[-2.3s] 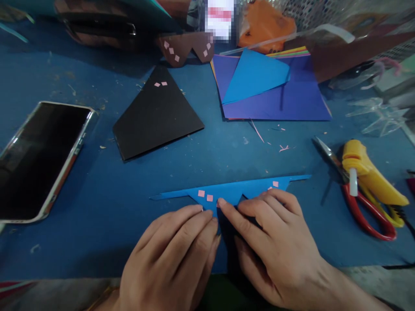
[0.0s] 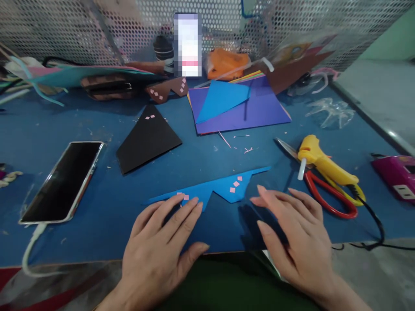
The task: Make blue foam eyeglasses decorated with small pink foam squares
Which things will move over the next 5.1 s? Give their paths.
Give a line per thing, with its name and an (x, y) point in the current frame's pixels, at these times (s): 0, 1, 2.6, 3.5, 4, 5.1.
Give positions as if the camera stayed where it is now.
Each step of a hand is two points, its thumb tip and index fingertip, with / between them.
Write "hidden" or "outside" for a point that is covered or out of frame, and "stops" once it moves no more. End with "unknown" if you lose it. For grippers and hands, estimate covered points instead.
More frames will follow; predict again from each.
blue foam eyeglasses with pink squares: (213, 186) (212, 187) (213, 194) (213, 194) (213, 194) (225, 223)
right hand: (265, 220)/(258, 191) (243, 225)/(243, 180) (284, 234)/(274, 226) (274, 231)/(266, 228) (270, 225)/(263, 222) (264, 207)/(258, 197)

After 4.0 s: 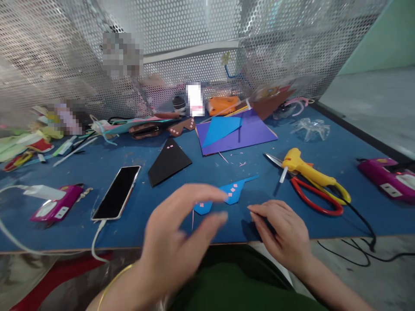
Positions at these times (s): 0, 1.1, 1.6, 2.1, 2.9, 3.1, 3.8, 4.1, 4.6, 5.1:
blue foam eyeglasses with pink squares: (224, 189) (224, 217) (223, 209) (206, 159) (206, 162) (207, 161) (224, 157) (230, 165) (227, 178) (228, 180)
right hand: (256, 216)/(249, 212) (253, 204)/(249, 197) (259, 200)/(257, 189) (227, 148)/(228, 154) (223, 158)/(225, 163) (223, 156)/(225, 162) (242, 161)/(238, 157) (245, 195)/(232, 196) (240, 216)/(230, 211) (242, 224)/(231, 216)

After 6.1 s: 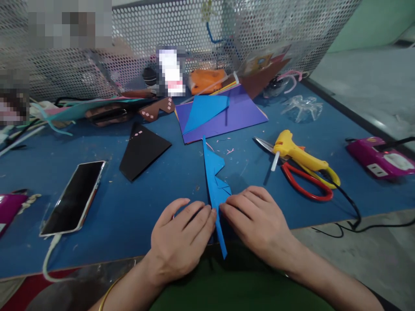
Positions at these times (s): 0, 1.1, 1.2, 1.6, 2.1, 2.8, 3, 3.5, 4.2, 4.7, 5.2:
left hand: (211, 221)/(218, 212) (214, 218)/(218, 211) (215, 217)/(218, 211) (217, 215)/(219, 213) (215, 207)/(216, 211) (215, 202)/(211, 209) (215, 202)/(211, 211) (211, 202)/(210, 211) (214, 198)/(210, 205) (215, 198)/(206, 205) (216, 195)/(207, 205)
right hand: (228, 212)/(221, 210) (227, 210)/(222, 214) (227, 209)/(222, 213) (227, 204)/(220, 210) (224, 204)/(223, 209) (228, 201)/(227, 208) (225, 203)/(227, 209) (229, 201)/(227, 205) (227, 197)/(226, 203) (227, 194)/(226, 196) (227, 202)/(222, 203)

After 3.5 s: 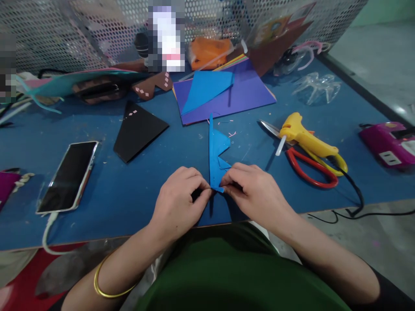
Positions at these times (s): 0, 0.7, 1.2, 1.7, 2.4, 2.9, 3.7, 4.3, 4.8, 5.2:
blue foam eyeglasses with pink squares: (215, 158) (215, 158) (214, 157) (215, 158) (215, 157) (213, 158) (214, 155) (215, 155) (161, 115) (184, 144)
left hand: (208, 186)/(207, 195) (212, 182)/(207, 189) (212, 182)/(203, 189) (214, 179)/(204, 189) (212, 179)/(200, 188) (213, 180)/(200, 188) (215, 180)/(200, 189) (214, 178)/(202, 183) (114, 128)/(124, 140) (132, 148)/(135, 162)
right hand: (226, 186)/(225, 190) (225, 181)/(224, 188) (225, 179)/(224, 181) (225, 187)/(219, 187) (219, 207)/(212, 190) (216, 210)/(212, 190) (222, 206)/(217, 188) (242, 200)/(229, 182) (240, 158)/(231, 141) (222, 146)/(215, 150)

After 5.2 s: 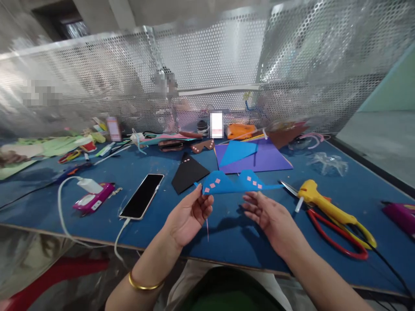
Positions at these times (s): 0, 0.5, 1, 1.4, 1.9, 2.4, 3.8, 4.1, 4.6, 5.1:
blue foam eyeglasses with pink squares: (232, 186) (237, 190) (237, 192) (237, 190) (240, 194) (238, 197) (249, 208) (246, 212) stops
left hand: (202, 183)/(203, 191) (200, 188)/(204, 194) (209, 191)/(210, 201) (207, 186)/(210, 197) (205, 194)/(211, 195) (200, 193)/(205, 197) (242, 232)/(246, 225) (239, 243)/(251, 242) (241, 240)/(249, 242) (245, 240)/(248, 242)
right hand: (256, 192)/(248, 194) (261, 191)/(264, 194) (260, 192)/(262, 194) (260, 192)/(263, 194) (264, 191)/(267, 194) (265, 193)/(266, 195) (267, 240)/(250, 230) (262, 261)/(247, 249) (256, 250)/(247, 243) (255, 248)/(249, 246)

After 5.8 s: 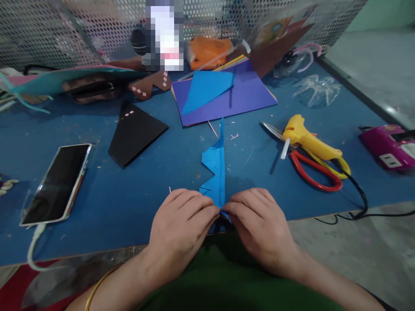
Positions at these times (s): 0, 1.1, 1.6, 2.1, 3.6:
blue foam eyeglasses with pink squares: (218, 175) (216, 174) (216, 176) (217, 174) (188, 144)
left hand: (218, 211)/(220, 212) (215, 202)/(212, 207) (216, 202)/(213, 209) (215, 202)/(212, 205) (147, 112)/(157, 125)
right hand: (230, 212)/(224, 212) (226, 200)/(227, 200) (230, 201)/(230, 203) (232, 200)/(233, 202) (186, 134)/(187, 144)

